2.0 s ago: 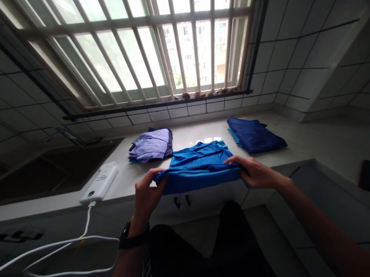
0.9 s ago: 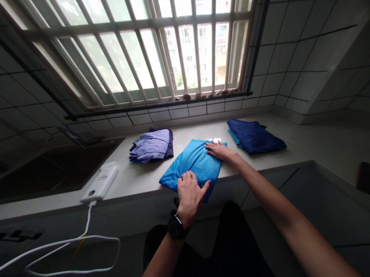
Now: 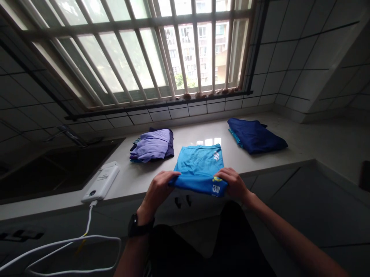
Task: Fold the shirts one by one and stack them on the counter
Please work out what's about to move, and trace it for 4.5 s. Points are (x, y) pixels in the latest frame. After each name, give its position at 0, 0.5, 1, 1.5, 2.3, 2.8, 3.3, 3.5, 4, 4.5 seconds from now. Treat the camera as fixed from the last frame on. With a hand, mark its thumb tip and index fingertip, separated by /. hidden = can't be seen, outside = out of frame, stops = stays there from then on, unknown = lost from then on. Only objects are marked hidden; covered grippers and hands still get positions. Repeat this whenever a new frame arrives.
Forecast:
bright blue T-shirt: (199, 169) (199, 160) (200, 160) (190, 169) (143, 123) (148, 143) (148, 147) stops
navy polo shirt with striped trim: (256, 135) (256, 135) (256, 135) (256, 135) (256, 135) (256, 135) (256, 135) (256, 135) (251, 132) (208, 129)
left hand: (172, 178)/(180, 174) (199, 163)/(199, 155) (198, 164)/(194, 158) (200, 189)/(194, 173) (135, 122)/(138, 115) (163, 148)/(166, 137) (181, 156)/(186, 151) (182, 156)/(186, 151) (182, 155)/(186, 150) (192, 160)/(187, 144)
right hand: (217, 177)/(211, 179) (206, 164)/(204, 155) (208, 167)/(206, 158) (202, 164)/(195, 162) (209, 153)/(205, 155) (208, 153)/(205, 156) (210, 153)/(207, 152) (248, 133)/(249, 129) (259, 129)/(260, 125) (223, 115)/(221, 114)

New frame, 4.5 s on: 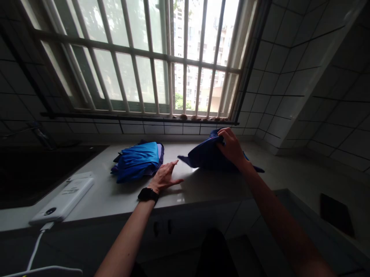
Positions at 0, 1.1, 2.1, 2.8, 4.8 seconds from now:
navy polo shirt with striped trim: (213, 155) (194, 177) (198, 175) (196, 178) (196, 178)
left hand: (181, 179)/(179, 163) (181, 179)/(182, 164) (177, 173)/(177, 172) stops
right hand: (218, 141)/(216, 140) (202, 168)/(201, 171) (210, 171)/(209, 167) (209, 173)/(211, 168) (210, 174)/(203, 168)

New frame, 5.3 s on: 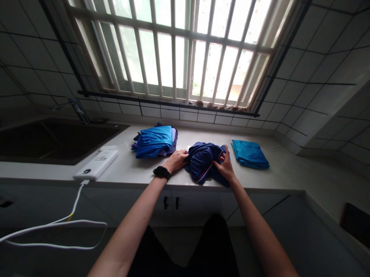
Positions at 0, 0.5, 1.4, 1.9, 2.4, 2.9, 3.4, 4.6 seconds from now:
navy polo shirt with striped trim: (205, 162) (215, 169) (186, 184) (217, 189) (210, 208) (190, 177) (193, 183) (191, 181)
left hand: (187, 161)/(188, 160) (195, 168)/(182, 179) (177, 123)/(172, 125) (202, 154)/(194, 140) (199, 132)/(189, 137) (181, 116)/(177, 116) (187, 157)/(184, 143) (187, 156)/(188, 154)

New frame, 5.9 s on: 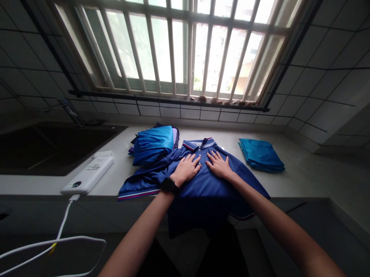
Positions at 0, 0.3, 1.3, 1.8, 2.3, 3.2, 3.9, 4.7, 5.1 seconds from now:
left hand: (200, 165)/(199, 157) (199, 165)/(196, 159) (199, 163)/(196, 156) (199, 163)/(197, 156) (199, 163)/(196, 156) (199, 163)/(196, 156) (156, 168)/(157, 162) (149, 148)/(143, 153) (147, 159)/(139, 166)
right hand: (206, 161)/(206, 153) (208, 156)/(207, 149) (267, 169)/(267, 170) (271, 188)/(272, 188) (254, 148)/(243, 149) (216, 172)/(217, 163) (221, 163)/(221, 156) stops

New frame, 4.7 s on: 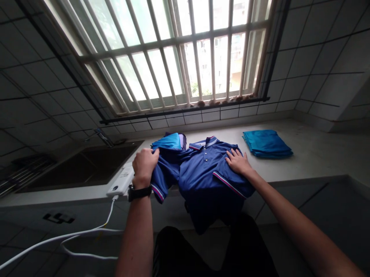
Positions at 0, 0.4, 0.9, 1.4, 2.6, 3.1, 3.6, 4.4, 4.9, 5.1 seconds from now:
navy polo shirt with striped trim: (208, 181) (208, 180) (209, 180) (211, 179) (213, 177) (215, 179) (213, 168) (214, 167) (214, 176) (214, 177)
left hand: (161, 153)/(157, 158) (161, 163)/(156, 169) (173, 147)/(171, 146) (196, 175)/(195, 168) (198, 160)/(195, 160) (191, 157)/(190, 149) (188, 126)/(190, 124) (188, 137)/(189, 137) (185, 184)/(196, 176) (187, 183)/(198, 177)
right hand: (226, 157)/(226, 151) (226, 157)/(226, 151) (226, 157)/(226, 151) (225, 157)/(224, 151) (228, 149)/(232, 144) (230, 152)/(228, 149) (224, 125)/(225, 124) (224, 133)/(224, 131) (239, 187)/(225, 175) (230, 190)/(220, 176)

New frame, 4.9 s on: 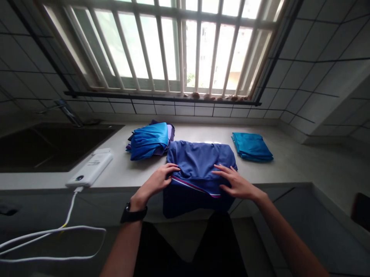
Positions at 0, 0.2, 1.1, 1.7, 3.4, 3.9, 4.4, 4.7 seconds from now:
navy polo shirt with striped trim: (199, 174) (200, 175) (202, 163) (203, 161) (204, 166) (206, 168) (204, 166) (203, 166)
left hand: (168, 179)/(181, 172) (170, 179)/(183, 173) (181, 148)/(186, 147) (185, 138)/(189, 137) (187, 178)/(188, 167) (187, 165)/(191, 158) (190, 154)/(195, 150) (189, 164)/(179, 157)
right hand: (222, 186)/(210, 174) (213, 189)/(206, 174) (214, 151)/(208, 148) (212, 155)/(208, 149) (215, 167)/(217, 158) (220, 172)/(221, 164) (217, 171)/(220, 165) (217, 172)/(220, 166)

